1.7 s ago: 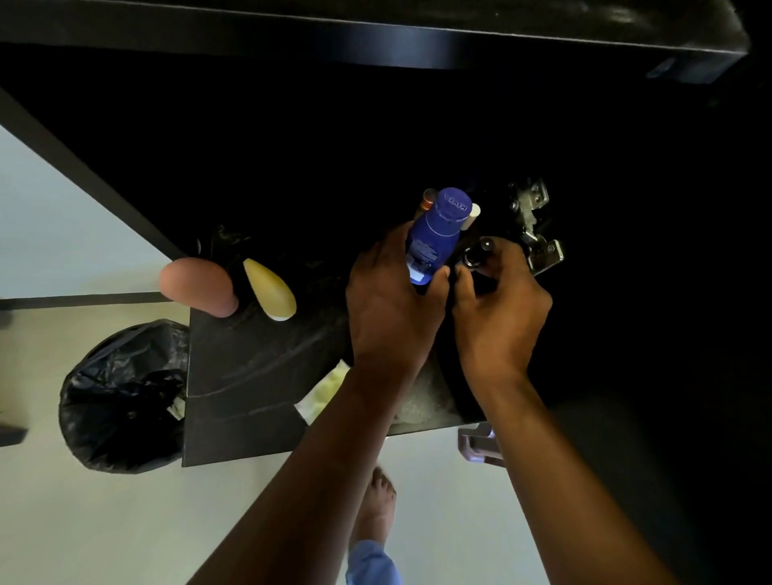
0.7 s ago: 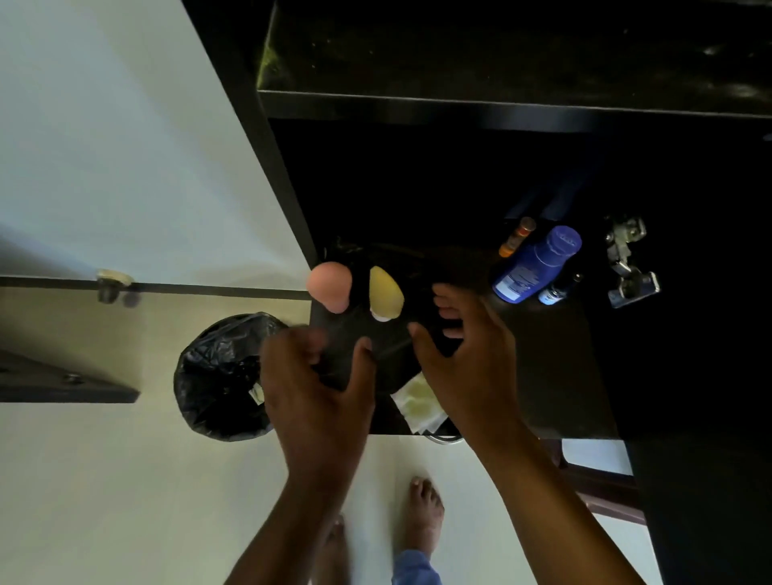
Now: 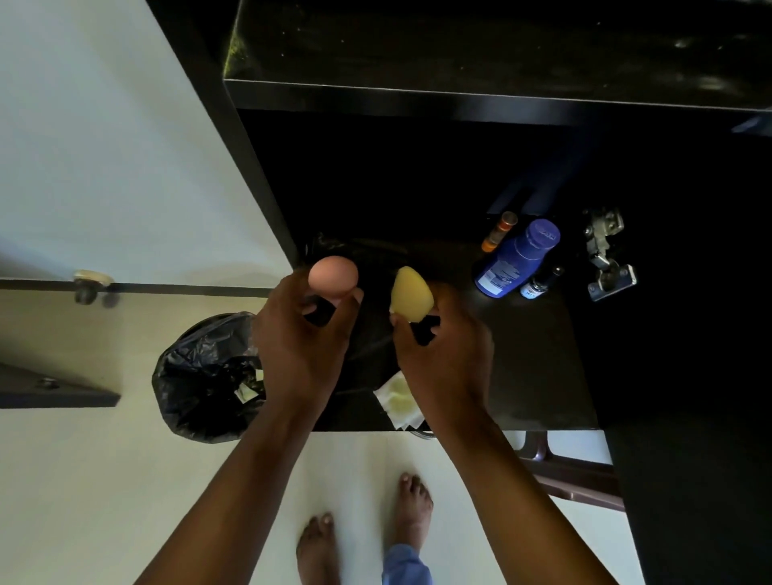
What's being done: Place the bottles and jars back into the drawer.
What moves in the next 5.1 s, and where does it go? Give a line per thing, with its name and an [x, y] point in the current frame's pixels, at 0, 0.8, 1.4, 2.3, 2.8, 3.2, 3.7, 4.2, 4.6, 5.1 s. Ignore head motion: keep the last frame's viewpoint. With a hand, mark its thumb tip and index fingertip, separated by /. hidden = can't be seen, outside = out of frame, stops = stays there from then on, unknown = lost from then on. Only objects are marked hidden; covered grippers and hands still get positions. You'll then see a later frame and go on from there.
pink squeeze bottle: [333, 279] [518, 309] stops
yellow squeeze bottle: [410, 294] [583, 334] stops
folded yellowish tissue: [399, 400] [399, 400] [399, 400] [462, 380] [547, 411] [421, 410] [399, 382] [331, 407] [301, 377] [300, 299]
left hand: [356, 290]/[329, 272] [530, 328]/[512, 302] [390, 373]/[391, 329] [344, 398]/[349, 345] [338, 401]/[341, 347] [313, 398]/[323, 341] [295, 403]/[304, 349] [255, 363]/[268, 334] [225, 352]/[278, 337] [208, 354]/[272, 334]
right hand: [392, 315]/[416, 295] [553, 345]/[597, 329] [455, 420]/[453, 398] [448, 406]/[458, 384] [533, 439]/[546, 416] [402, 447]/[413, 415] [390, 409]/[400, 390] [340, 459]/[331, 421] [299, 424]/[298, 387] [306, 335]/[305, 307]

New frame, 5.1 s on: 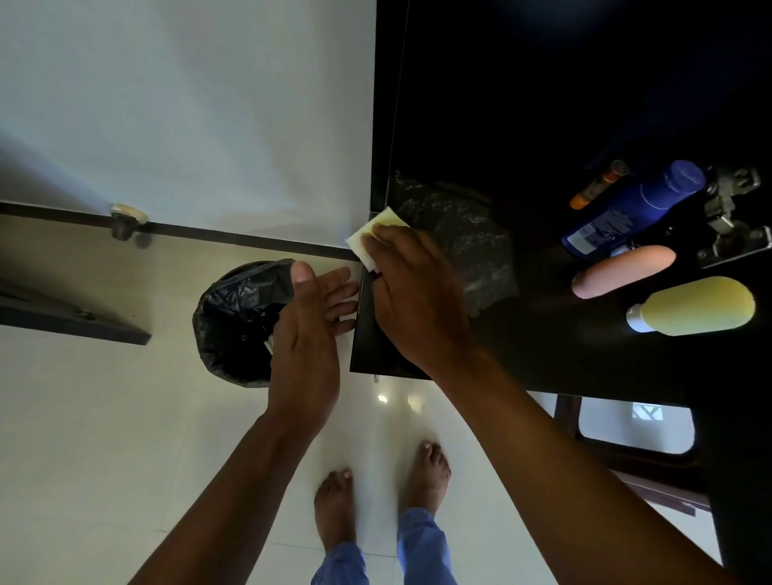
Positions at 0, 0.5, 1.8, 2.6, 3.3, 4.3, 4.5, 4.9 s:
folded yellowish tissue: [376, 236] [371, 331] [457, 338] [502, 236] [435, 190] [394, 223] [471, 200] [437, 296]
left hand: [296, 273]/[349, 268] [284, 279]/[337, 279] [437, 347]/[406, 241] [413, 329]/[406, 232] [417, 313]/[400, 214] [409, 329]/[359, 233] [401, 368]/[396, 261] [415, 345]/[393, 240]
right hand: [379, 275]/[379, 246] [386, 372]/[365, 338] [473, 396]/[451, 349] [501, 285]/[493, 248] [452, 237]/[437, 198] [401, 256]/[394, 229] [477, 246]/[472, 202] [451, 340]/[427, 302]

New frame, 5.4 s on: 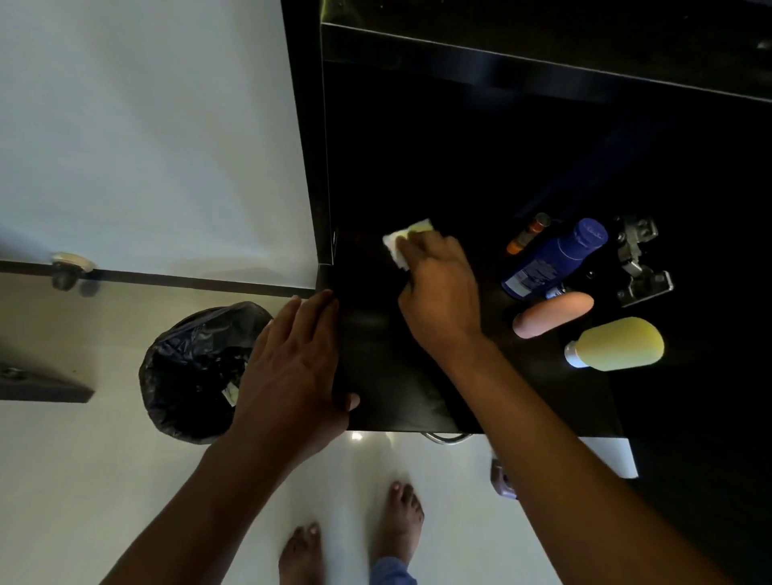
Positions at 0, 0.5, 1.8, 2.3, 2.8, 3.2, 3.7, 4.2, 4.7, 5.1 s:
folded yellowish tissue: [408, 241] [460, 296] [469, 355] [482, 415] [349, 404] [313, 368] [319, 285] [159, 383] hidden hidden
left hand: [367, 385]/[337, 282] [364, 366]/[336, 283] [350, 378]/[343, 309] [341, 389]/[352, 316] [278, 354]/[301, 330] [236, 345]/[282, 340] [221, 334]/[277, 330] [77, 386]/[120, 379] [141, 375]/[150, 348] [391, 346]/[392, 312]
right hand: [421, 281]/[408, 247] [453, 352]/[457, 313] [463, 416]/[464, 357] [489, 456]/[479, 416] [361, 449]/[341, 414] [329, 388]/[315, 367] [331, 281]/[321, 271] [166, 368]/[168, 365] [200, 396]/[191, 375] [489, 367]/[482, 344]

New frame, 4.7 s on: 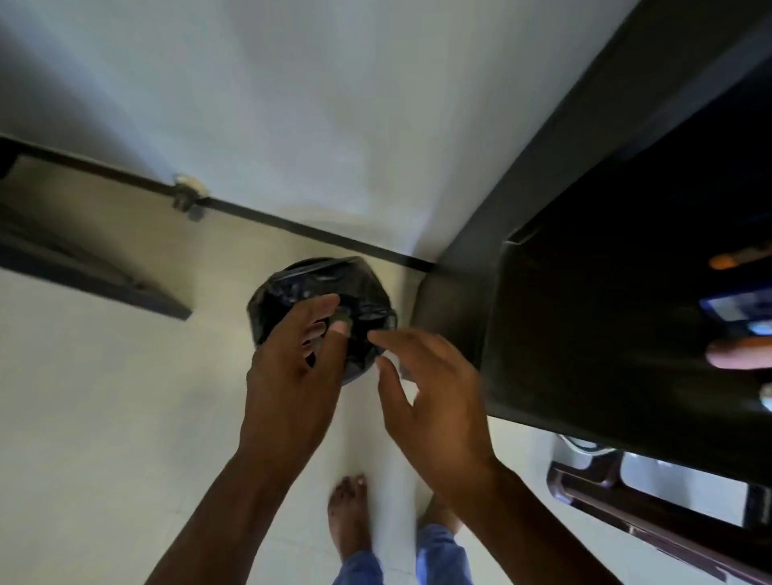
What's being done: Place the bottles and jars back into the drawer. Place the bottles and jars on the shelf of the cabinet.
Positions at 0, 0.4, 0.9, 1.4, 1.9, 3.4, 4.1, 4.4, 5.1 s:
blue lotion bottle: [739, 304] [739, 304] [739, 304] [739, 304] [739, 304] [739, 304] [739, 304] [739, 304] [741, 287]
pink squeeze bottle: [741, 353] [741, 353] [741, 353] [732, 339] outside hidden hidden hidden hidden
yellow squeeze bottle: [766, 396] [766, 396] [766, 396] outside outside hidden hidden hidden hidden
left hand: [333, 324]/[338, 297] [607, 351]/[610, 314] [771, 390]/[754, 337] outside/[758, 343] outside unknown
right hand: [384, 356]/[376, 333] [722, 398]/[712, 370] outside outside outside unknown

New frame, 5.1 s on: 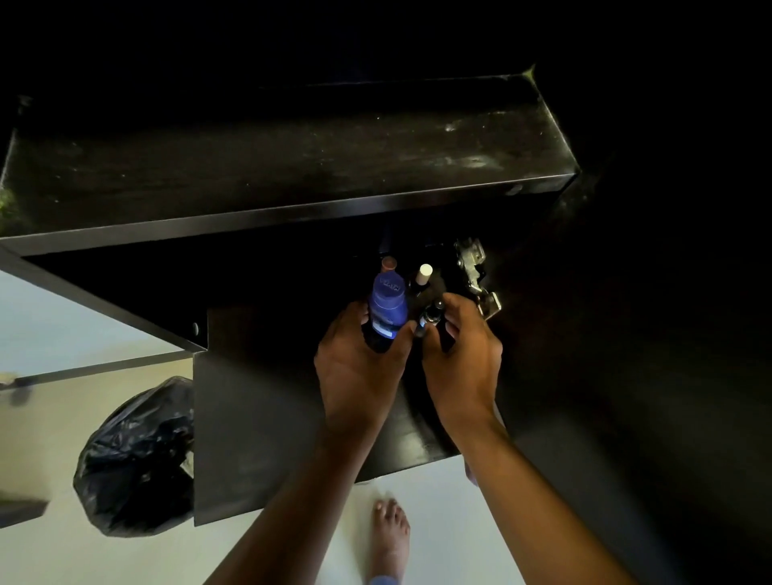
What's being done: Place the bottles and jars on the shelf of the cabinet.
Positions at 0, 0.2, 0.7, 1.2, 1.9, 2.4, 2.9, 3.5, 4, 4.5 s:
blue lotion bottle: [387, 304] [375, 307] [333, 299] [290, 302] [253, 307] [254, 322] [234, 99] outside [319, 1] [319, 1]
small orange tube: [388, 265] [388, 265] [388, 265] [376, 270] [314, 271] [305, 274] stops
left hand: [411, 322]/[380, 304] [400, 328]/[370, 310] [363, 319]/[337, 304] [323, 323]/[297, 308] [287, 326]/[255, 308] [297, 359]/[264, 327] [237, 348]/[83, 134] [317, 157]/outside [263, 216]/[207, 84] [404, 307]/[397, 278]
right hand: [427, 325]/[440, 294] [424, 326]/[437, 295] [402, 279]/[408, 251] [385, 274]/[382, 271] [311, 279]/[303, 242] [269, 369]/[270, 334] [264, 221]/[259, 129] [317, 43]/[332, 1] [376, 141]/[398, 55] [433, 337]/[441, 304]

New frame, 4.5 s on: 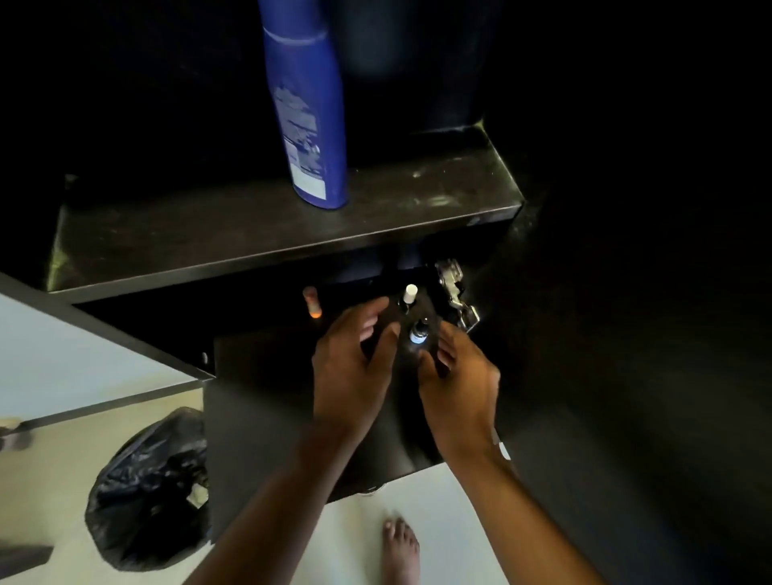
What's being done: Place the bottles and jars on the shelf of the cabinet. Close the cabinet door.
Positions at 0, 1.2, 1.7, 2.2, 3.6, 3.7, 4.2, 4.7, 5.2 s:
black-capped nail polish bottle: [419, 332] [537, 252] hidden hidden hidden hidden hidden hidden hidden
white-capped nail polish bottle: [409, 298] [376, 274] hidden hidden hidden hidden hidden hidden hidden
black cabinet door: [651, 326] [651, 326] [651, 326] [651, 326] [651, 326] [651, 326] [651, 326] outside outside
left hand: [394, 325]/[386, 299] [393, 325]/[380, 236] unknown
right hand: [423, 351]/[429, 320] [492, 288]/[535, 212] unknown

